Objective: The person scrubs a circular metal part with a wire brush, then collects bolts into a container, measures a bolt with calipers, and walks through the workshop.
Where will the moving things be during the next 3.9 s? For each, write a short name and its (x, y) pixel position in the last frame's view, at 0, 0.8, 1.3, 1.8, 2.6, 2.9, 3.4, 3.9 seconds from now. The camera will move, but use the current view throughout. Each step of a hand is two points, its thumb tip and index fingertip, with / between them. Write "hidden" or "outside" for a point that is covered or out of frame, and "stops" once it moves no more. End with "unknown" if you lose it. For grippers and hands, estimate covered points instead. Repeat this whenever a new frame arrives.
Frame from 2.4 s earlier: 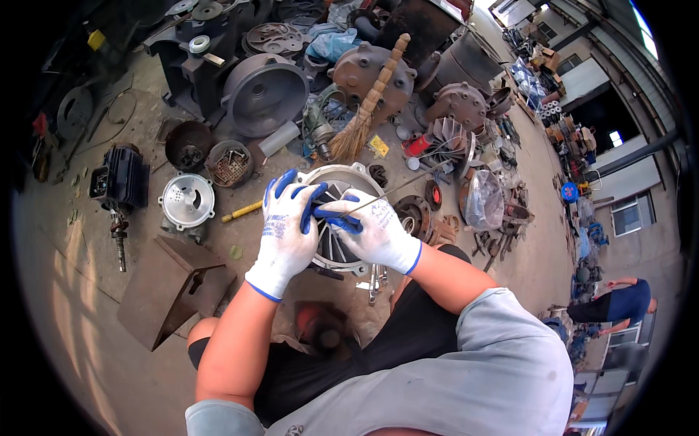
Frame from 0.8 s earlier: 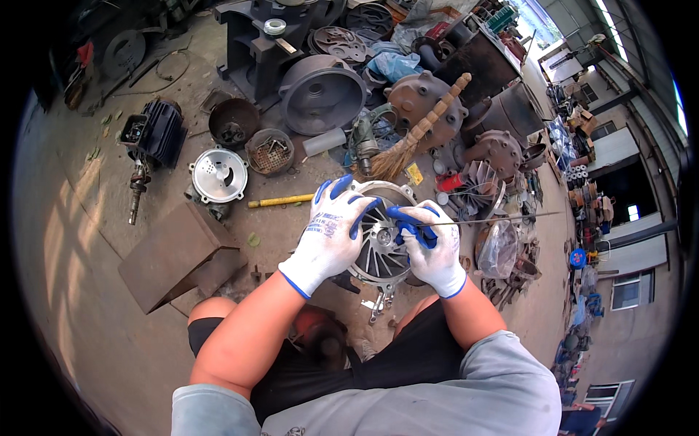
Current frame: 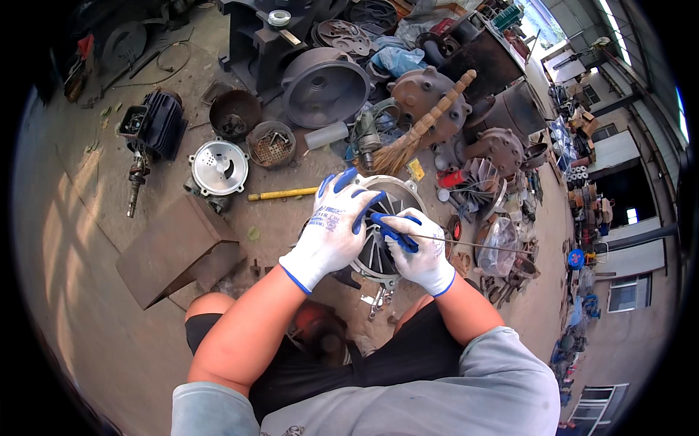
thin metal rod: (459, 242) (453, 221) (472, 217) (483, 226) (485, 233) (471, 234) (475, 217) (449, 211)
left hand: (357, 217)/(380, 193) (352, 216)/(379, 192) (351, 217)/(378, 192) (351, 217)/(379, 193) (351, 217)/(377, 193) (351, 217)/(377, 193) (384, 248)/(389, 211) (345, 222)/(351, 208)
right hand: (390, 235)/(381, 217) (388, 232)/(377, 216) (399, 230)/(392, 211) (408, 233)/(400, 213) (409, 230)/(401, 211) (400, 229)/(397, 209) (409, 232)/(401, 210) (428, 222)/(411, 202)

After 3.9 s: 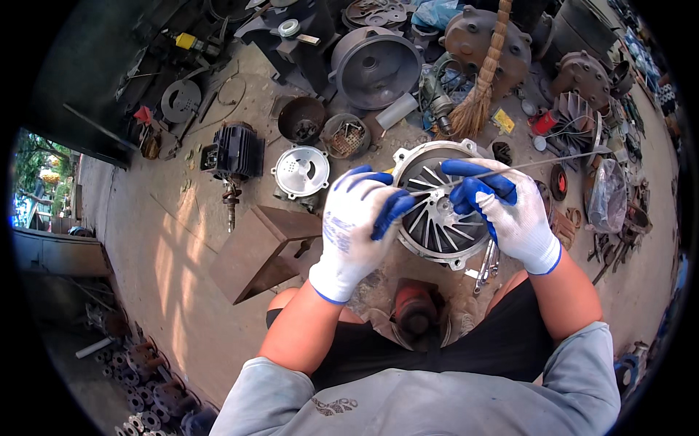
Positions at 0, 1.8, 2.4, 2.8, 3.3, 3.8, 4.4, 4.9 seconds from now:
right hand: (475, 189)/(455, 167) (437, 170)/(457, 135) (478, 163)/(477, 136) (521, 162)/(515, 129) (464, 217)/(482, 140) (483, 141)/(503, 101) (444, 199)/(453, 162) (460, 207)/(480, 161)

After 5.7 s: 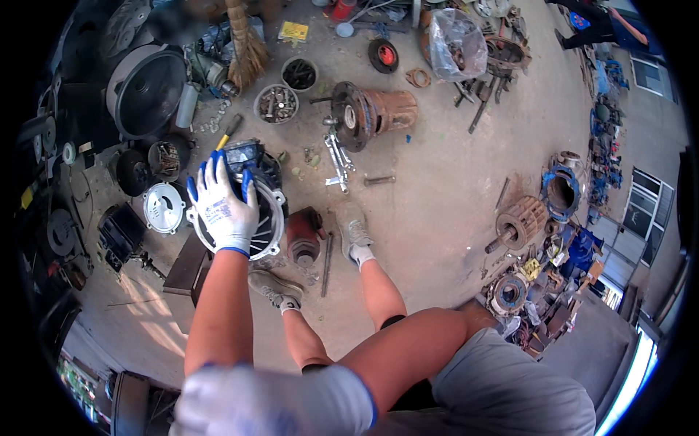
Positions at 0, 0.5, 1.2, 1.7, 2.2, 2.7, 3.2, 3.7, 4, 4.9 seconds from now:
translucent plastic cup: (299, 74) (299, 74) (305, 70) (370, 246) (379, 233) (402, 219) (378, 249) (375, 242) (374, 240) (351, 236)
left hand: (248, 177)/(221, 151) (245, 191)/(225, 161) (244, 195)/(223, 162) (221, 163)/(202, 145) (163, 156)/(156, 135) (354, 212)/(345, 193) (357, 242)/(372, 228) (372, 241)/(360, 227) (367, 239)/(353, 225) (341, 233)/(344, 223)
right hand: (226, 422)/(205, 419) (304, 106)/(312, 111) (314, 94)/(312, 97) (383, 254)/(381, 259) (387, 239)/(387, 231) (402, 229)/(398, 234) (389, 249)/(386, 249) (384, 214)/(367, 216) (392, 209)/(378, 214) (401, 209)/(393, 207)

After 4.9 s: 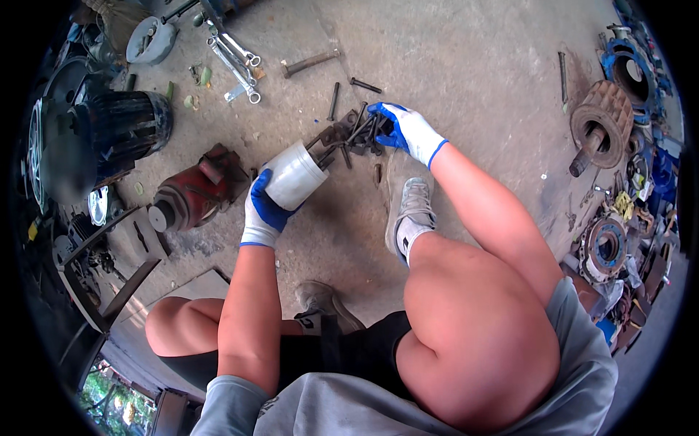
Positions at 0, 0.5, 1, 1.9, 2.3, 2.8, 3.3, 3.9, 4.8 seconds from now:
translucent plastic cup: (295, 175) (290, 183) (291, 191) (295, 195) (278, 182) (305, 212) (370, 54) (391, 40) (391, 40)
left hand: (266, 172)/(287, 160) (258, 179)/(283, 164) (255, 192)/(277, 173) (253, 192)/(285, 151) (236, 178)/(268, 147) (291, 188)/(312, 179) (303, 128)/(281, 122) (358, 148)/(337, 88) (353, 137)/(348, 123)
right hand: (383, 105)/(370, 109) (390, 110)/(378, 111) (375, 123)/(378, 109) (342, 167)/(336, 155) (352, 117)/(335, 117) (322, 199)/(334, 222) (395, 73)/(383, 79) (373, 132)/(397, 91) (359, 123)/(359, 123)

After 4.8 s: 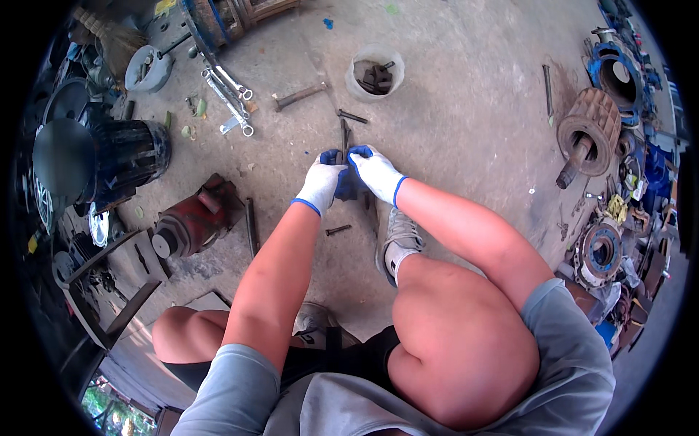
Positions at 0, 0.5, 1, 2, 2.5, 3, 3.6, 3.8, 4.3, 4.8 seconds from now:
bunch of dark bolts and square plates: (346, 169) (358, 151) (374, 81) (374, 73) stops
left hand: (343, 165)/(338, 151) (357, 161)/(354, 151) (375, 82)/(379, 76) (299, 183)/(289, 175) (337, 244)/(316, 201) (334, 193)/(314, 174) (346, 195)/(322, 187) (332, 179)/(338, 168) (341, 174)/(338, 162) (370, 94)/(365, 70)
right hand: (349, 152)/(349, 151) (359, 139)/(355, 139) (376, 60)/(368, 68) (363, 190)/(351, 182) (364, 184)/(356, 174) (356, 159)/(356, 140) (341, 179)/(341, 150) (329, 179)/(335, 164) (341, 171)/(350, 160) (370, 80)/(368, 74)

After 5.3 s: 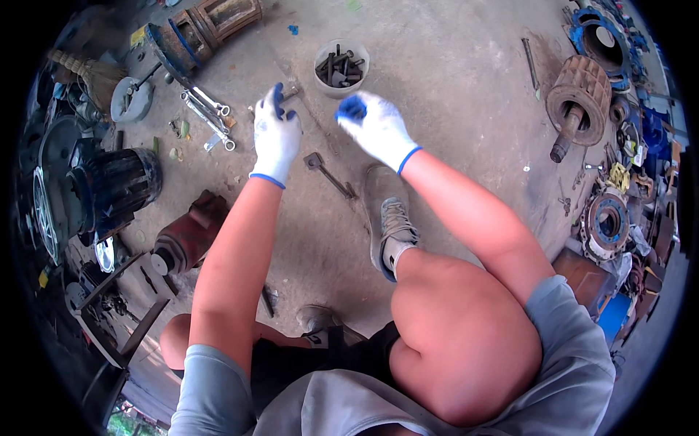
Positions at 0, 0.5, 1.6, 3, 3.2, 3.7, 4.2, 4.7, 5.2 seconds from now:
short bolt with square plate: hidden hidden hidden (153, 250) (153, 250) (153, 250) (170, 243) (172, 335) hidden
left hand: (292, 114)/(278, 88) (315, 184)/(313, 168) (199, 238)/(193, 207) (170, 212)/(169, 210) (164, 202)/(173, 202) (168, 244)/(158, 233) (180, 235)/(183, 235) (184, 306)/(194, 301) (145, 434)/(153, 433)
right hand: (338, 117)/(347, 112) (346, 183)/(343, 175) (361, 68)/(373, 56) (330, 218)/(320, 204) (386, 158)/(380, 137) (497, 236)/(496, 230) (488, 248)/(488, 242) unknown

